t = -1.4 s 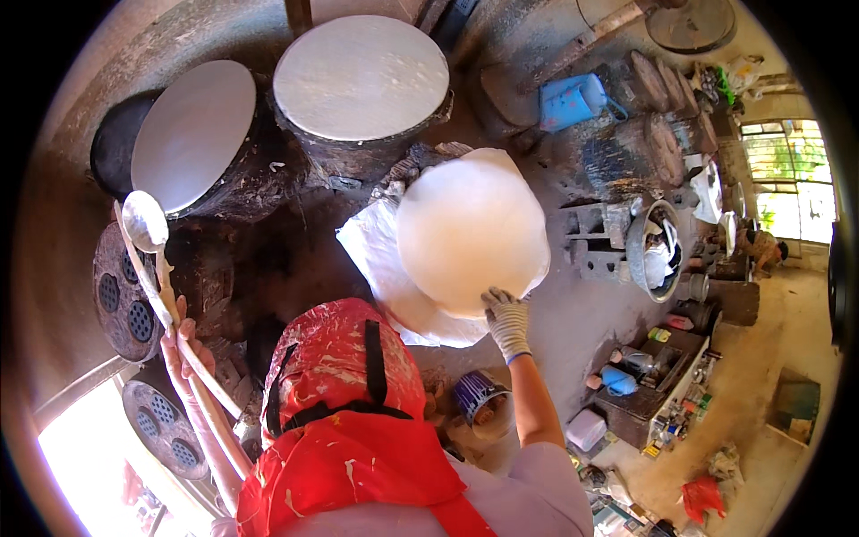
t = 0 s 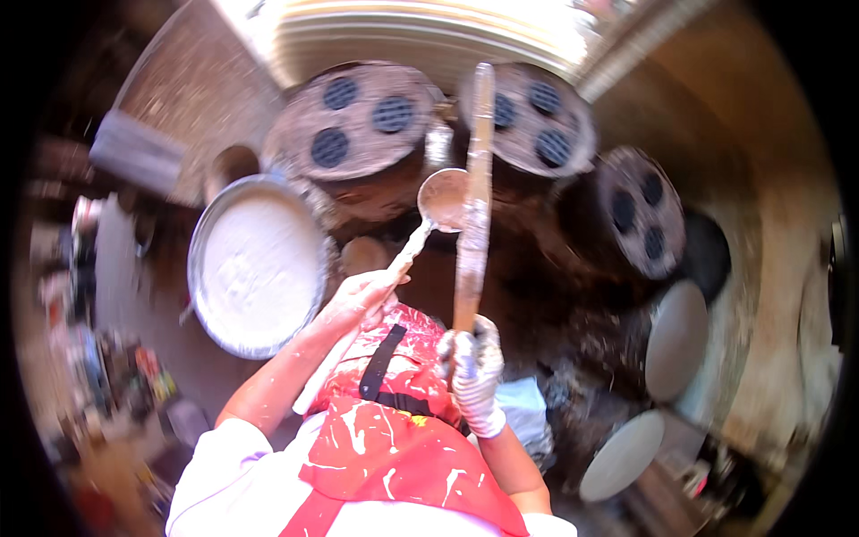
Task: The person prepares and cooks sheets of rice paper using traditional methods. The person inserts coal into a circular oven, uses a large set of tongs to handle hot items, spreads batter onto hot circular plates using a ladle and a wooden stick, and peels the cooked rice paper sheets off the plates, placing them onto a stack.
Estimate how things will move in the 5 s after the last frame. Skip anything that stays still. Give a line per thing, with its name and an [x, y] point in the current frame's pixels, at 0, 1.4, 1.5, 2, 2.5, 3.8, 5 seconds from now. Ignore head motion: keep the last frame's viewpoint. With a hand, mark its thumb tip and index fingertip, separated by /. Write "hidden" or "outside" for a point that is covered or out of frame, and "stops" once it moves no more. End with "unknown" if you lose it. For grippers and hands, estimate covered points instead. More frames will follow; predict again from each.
long-handled ladle: [407, 255] [234, 319] [264, 317] [263, 317] [192, 338] [523, 282] [668, 391]
flat wooden spreading stick: [475, 215] [275, 294] [287, 298] [289, 269] [292, 263] [629, 344] [649, 425]
left hand: [391, 281]/[405, 282] [232, 332]/[246, 317] [264, 318]/[275, 318] [265, 320]/[271, 320] [193, 359]/[207, 345] [506, 301]/[509, 306] [673, 404]/[668, 398]
right hand: [461, 334]/[459, 321] [387, 369]/[366, 340] [389, 367]/[372, 336] [352, 339]/[343, 310] [353, 341]/[347, 314] [565, 413]/[582, 402] [609, 436]/[617, 441]

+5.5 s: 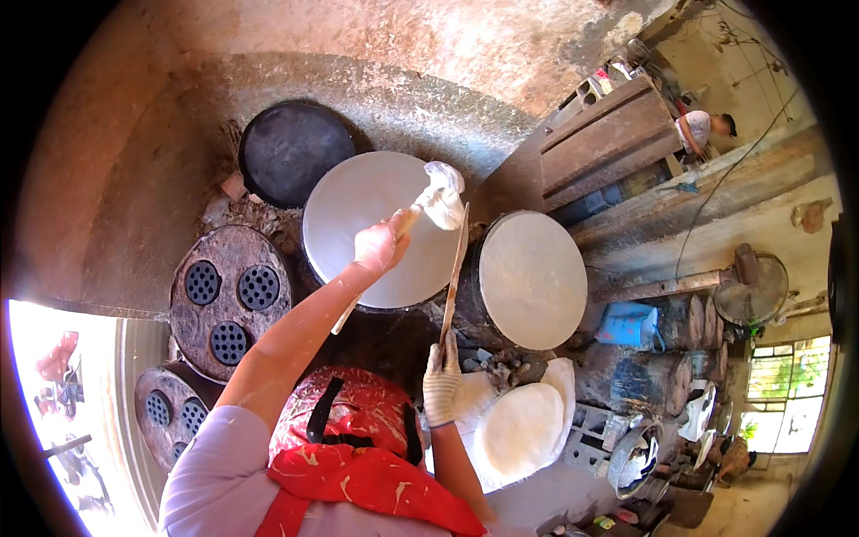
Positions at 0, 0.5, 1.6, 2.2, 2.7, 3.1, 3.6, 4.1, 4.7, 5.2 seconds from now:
long-handled ladle: [403, 226] [380, 212] [348, 228] [336, 240] [315, 264] [312, 270] [306, 280] [294, 301] [294, 304] [316, 336]
flat wooden spreading stick: [455, 279] [432, 238] [413, 215] [383, 216] [376, 225] [372, 228] [371, 242] [375, 244] [401, 223] [401, 270]
left hand: [405, 237]/[405, 215] [392, 222]/[390, 198] [356, 238]/[344, 225] [342, 246]/[342, 246] [317, 261]/[322, 269] [314, 273]/[319, 278] [306, 287]/[311, 288] [296, 304]/[300, 300] [295, 310]/[297, 310] [320, 347]/[322, 347]
right hand: [435, 348]/[452, 335] [414, 282]/[429, 269] [408, 261]/[414, 250] [406, 268]/[408, 257] [419, 266]/[417, 255] [419, 266]/[415, 255] [427, 261]/[420, 253] [432, 249]/[425, 243] [449, 257]/[444, 246] [446, 312]/[445, 298]

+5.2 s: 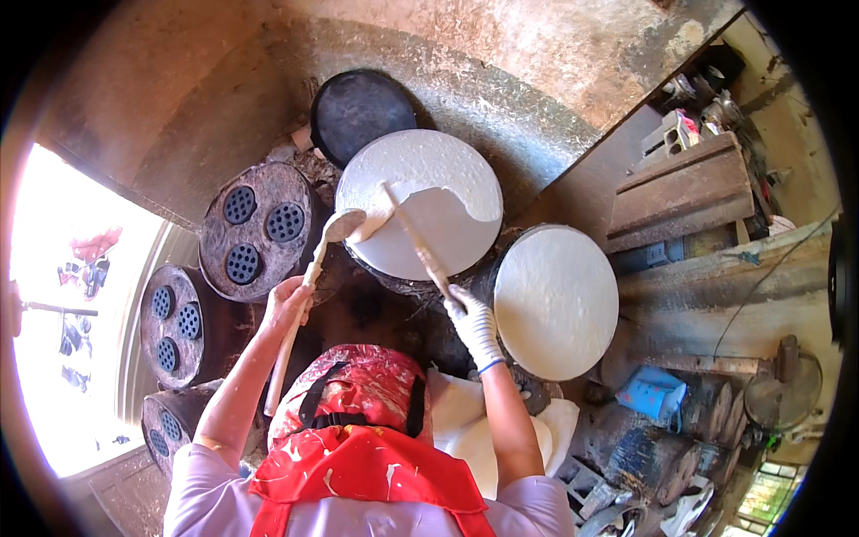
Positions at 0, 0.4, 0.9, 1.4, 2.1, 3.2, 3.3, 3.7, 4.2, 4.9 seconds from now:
long-handled ladle: [311, 274] [294, 261] [275, 298] [274, 306] [292, 318] [316, 319] [321, 320] [310, 311] [303, 307] [320, 308]
flat wooden spreading stick: [419, 244] [384, 248] [374, 279] [361, 272] [461, 270] [469, 273] [469, 268] [478, 251] [500, 249] [453, 225]
left hand: [310, 285]/[315, 288] [290, 275]/[306, 264] [266, 309]/[282, 302] [265, 322]/[280, 316] [283, 328]/[298, 323] [306, 334]/[324, 325] [309, 336]/[327, 327] [299, 323]/[318, 315] [291, 317]/[312, 310] [306, 317]/[330, 311]
right hand: [451, 301]/[455, 287] [368, 309]/[380, 292] [364, 316]/[358, 316] [363, 309]/[353, 315] [457, 318]/[447, 332] [473, 319]/[468, 337] [475, 318]/[470, 335] [485, 284]/[473, 307] [482, 286]/[500, 270] [436, 267]/[449, 256]

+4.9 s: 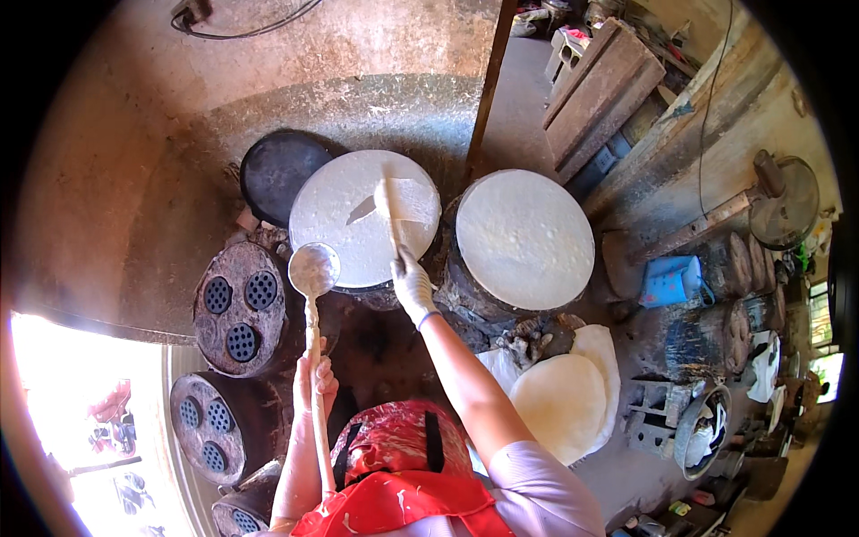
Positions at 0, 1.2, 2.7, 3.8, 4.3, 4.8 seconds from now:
long-handled ladle: [313, 341] [305, 274] [255, 290] [304, 458] [327, 482] [364, 424]
flat wooden spreading stick: [395, 222] [381, 238] [364, 250] [320, 425] [313, 494] [363, 442]
left hand: [305, 354]/[323, 341] [298, 278]/[313, 273] [247, 305]/[264, 284] [302, 471]/[315, 458] [335, 498]/[340, 485] [372, 450]/[376, 436]
right hand: [399, 263]/[406, 249] [422, 267]/[418, 258] [390, 285]/[387, 278] [361, 465]/[359, 470] [355, 508]/[360, 511] [465, 315]/[459, 322]

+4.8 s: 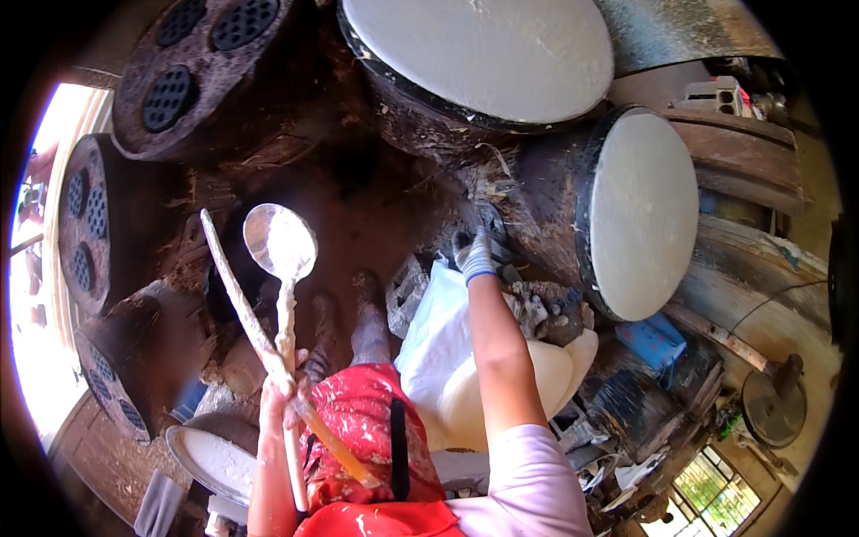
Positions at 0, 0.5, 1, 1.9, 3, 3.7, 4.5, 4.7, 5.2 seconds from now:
long-handled ladle: [286, 329] [292, 305] [292, 306] [254, 352] [218, 414] [284, 506] [270, 502] [291, 478] [296, 481]
flat wooden spreading stick: [272, 360] [275, 343] [275, 344] [244, 383] [226, 399] [232, 467] [257, 412] [266, 403] [262, 372]
left hand: [283, 385]/[296, 353] [291, 371]/[305, 341] [292, 370]/[305, 341] [262, 410]/[273, 378] [255, 429]/[261, 398] [297, 477]/[298, 473] [290, 481]/[287, 480] [305, 450]/[307, 450] [310, 438]/[315, 432]
right hand: [481, 224]/[469, 227] [491, 218]/[489, 214] [494, 219]/[489, 215] [499, 215]/[492, 217] [383, 287]/[368, 290] [279, 488]/[281, 476] [280, 424]/[291, 417] [282, 411]/[293, 406] [262, 370]/[267, 374]

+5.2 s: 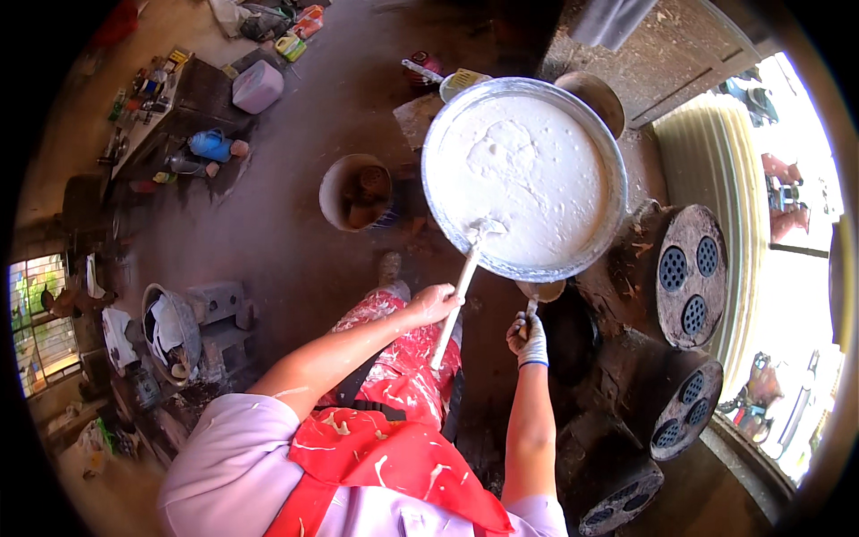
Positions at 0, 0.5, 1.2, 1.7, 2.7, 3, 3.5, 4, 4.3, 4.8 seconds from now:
long-handled ladle: [464, 279] [446, 277] stops
left hand: [461, 301]/[457, 300] [324, 282]/[331, 286] [300, 373]/[298, 375] [286, 348]/[288, 352] [184, 224]/[187, 222] [171, 172]/[174, 164] [192, 166]/[198, 157] [202, 199]/[210, 195] [205, 219]/[216, 215] [242, 252]/[254, 263]
right hand: [532, 311]/[526, 313] [466, 371]/[461, 373] [445, 322]/[444, 328] [489, 278]/[493, 285] [236, 183]/[245, 184] [174, 162]/[179, 163] [179, 164]/[186, 161] [176, 198]/[186, 194] [193, 216]/[203, 211] [214, 293]/[227, 294]

